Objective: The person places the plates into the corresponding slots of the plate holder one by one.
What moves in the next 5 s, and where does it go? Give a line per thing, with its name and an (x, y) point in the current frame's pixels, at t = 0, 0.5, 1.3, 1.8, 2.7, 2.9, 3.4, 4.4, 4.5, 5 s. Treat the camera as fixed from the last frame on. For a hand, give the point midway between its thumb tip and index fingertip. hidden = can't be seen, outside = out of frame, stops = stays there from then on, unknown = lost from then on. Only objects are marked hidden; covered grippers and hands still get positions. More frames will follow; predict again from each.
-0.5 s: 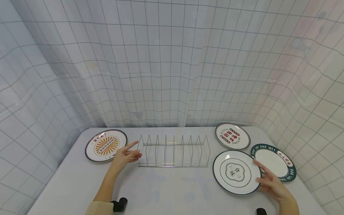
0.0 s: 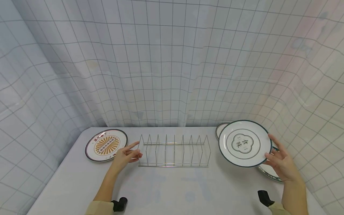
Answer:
white plate with thin green rim and flower emblem: (245, 143) (202, 129) (161, 134) (155, 137) (154, 141) stops
plate with wide teal lettered rim: (270, 171) (270, 171) (270, 171) (270, 171) (270, 171) (270, 171) (270, 171) (270, 171) (270, 171) (273, 161)
right hand: (260, 145) (214, 125) (161, 127) (150, 134) (144, 144) (152, 141) (229, 128) (293, 169) (290, 171) (281, 170)

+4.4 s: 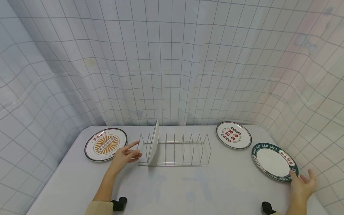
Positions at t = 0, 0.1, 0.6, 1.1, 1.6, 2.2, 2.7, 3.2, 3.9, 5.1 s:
plate with wide teal lettered rim: (275, 162) (275, 162) (275, 162) (275, 162) (279, 148) (240, 124) (197, 127) (176, 133) (163, 139) (162, 142)
right hand: (295, 169) (291, 170) (283, 170) (287, 169) (291, 158) (253, 130) (208, 128) (181, 130) (158, 137) (202, 120)

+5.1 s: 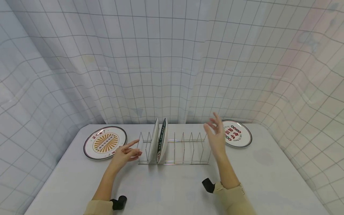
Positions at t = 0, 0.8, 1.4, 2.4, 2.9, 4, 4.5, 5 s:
white plate with red characters and circles: (235, 134) (235, 134) (236, 134) (235, 137) (234, 137) (210, 121) (183, 133) (176, 135)
right hand: (203, 119) (252, 137) (241, 142) (240, 144) (240, 142) (220, 124) (188, 130) (174, 133)

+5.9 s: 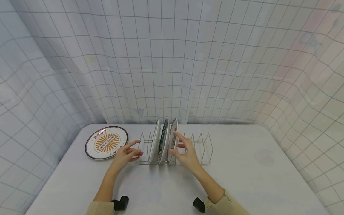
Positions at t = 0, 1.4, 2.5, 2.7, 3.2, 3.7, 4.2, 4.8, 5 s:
plate with orange sunburst pattern: (106, 142) (106, 142) (109, 146) (110, 149) (107, 138) (117, 120) (147, 109) (206, 114) (204, 123)
left hand: (135, 145) (75, 150) (88, 153) (88, 155) (85, 144) (92, 128) (118, 121) (134, 143) (136, 143)
right hand: (166, 141) (114, 135) (121, 148) (120, 150) (118, 143) (130, 123) (163, 114) (214, 120) (212, 126)

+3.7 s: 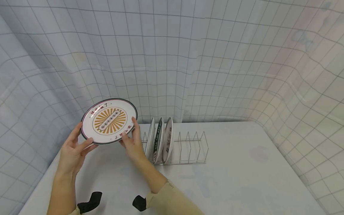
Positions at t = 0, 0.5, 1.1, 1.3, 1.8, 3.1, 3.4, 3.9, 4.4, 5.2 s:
white plate with thin green rim and flower emblem: (150, 140) (150, 140) (150, 140) (150, 140) (150, 140) (150, 140) (150, 140) (151, 141) (157, 142) (157, 141)
plate with wide teal lettered rim: (159, 140) (159, 140) (159, 140) (159, 140) (159, 140) (159, 140) (159, 140) (160, 139) (167, 138) (168, 137)
white plate with red characters and circles: (168, 140) (168, 140) (168, 140) (168, 140) (168, 140) (168, 140) (168, 140) (169, 139) (176, 133) (175, 132)
plate with orange sunburst pattern: (109, 121) (141, 109) (201, 112) (199, 122) (186, 133) (177, 140) (177, 140) (178, 138) (183, 129) (183, 128)
left hand: (82, 130) (111, 122) (128, 144) (130, 144) (131, 143) (129, 141) (130, 137) (132, 138) (139, 146) (139, 140)
right hand: (123, 124) (157, 113) (210, 118) (207, 125) (188, 132) (185, 140) (198, 145) (198, 143) (196, 126) (190, 132)

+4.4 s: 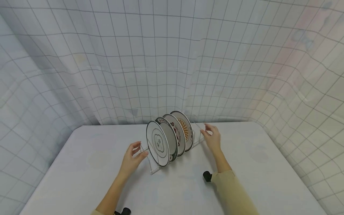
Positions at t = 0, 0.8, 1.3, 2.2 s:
plate with wide teal lettered rim: (168, 139) (168, 138) (168, 138) (173, 133)
white plate with red characters and circles: (176, 134) (176, 133) (176, 133) (178, 127)
plate with orange sunburst pattern: (184, 130) (184, 129) (184, 129) (183, 121)
left hand: (139, 147) (140, 141) (141, 142) (146, 150)
right hand: (197, 127) (191, 133) (148, 155) (157, 161)

